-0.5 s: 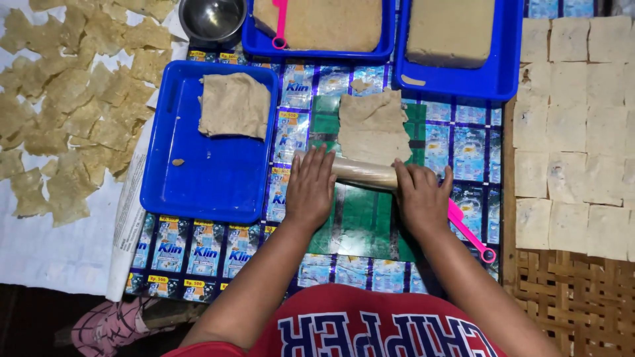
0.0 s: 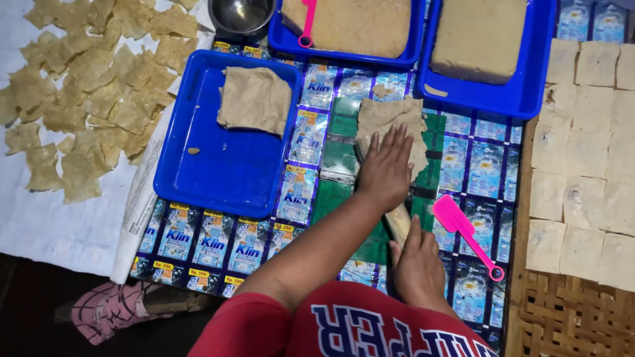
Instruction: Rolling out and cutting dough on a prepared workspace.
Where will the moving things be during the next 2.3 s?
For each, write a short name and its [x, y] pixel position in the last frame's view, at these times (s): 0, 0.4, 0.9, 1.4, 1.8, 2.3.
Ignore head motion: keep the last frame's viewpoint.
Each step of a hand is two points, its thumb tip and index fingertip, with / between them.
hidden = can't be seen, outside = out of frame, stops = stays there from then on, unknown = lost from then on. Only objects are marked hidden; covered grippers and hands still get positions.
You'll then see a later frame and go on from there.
wooden rolling pin: [389, 202] [381, 210] [385, 162] [381, 183] [334, 140] [320, 149]
pink plastic spatula: [467, 235] [467, 235] [467, 235] [467, 242] [467, 245] [409, 268]
left hand: [410, 164]/[406, 134] [376, 172]/[373, 144] [362, 136]/[358, 112] [360, 203]/[356, 166] [328, 188]/[305, 159] [326, 206]/[331, 183]
right hand: [393, 244]/[418, 218] [384, 253]/[403, 217] [418, 178]/[408, 149] [411, 197]/[422, 165] [456, 236]/[458, 210] [404, 232]/[413, 230]

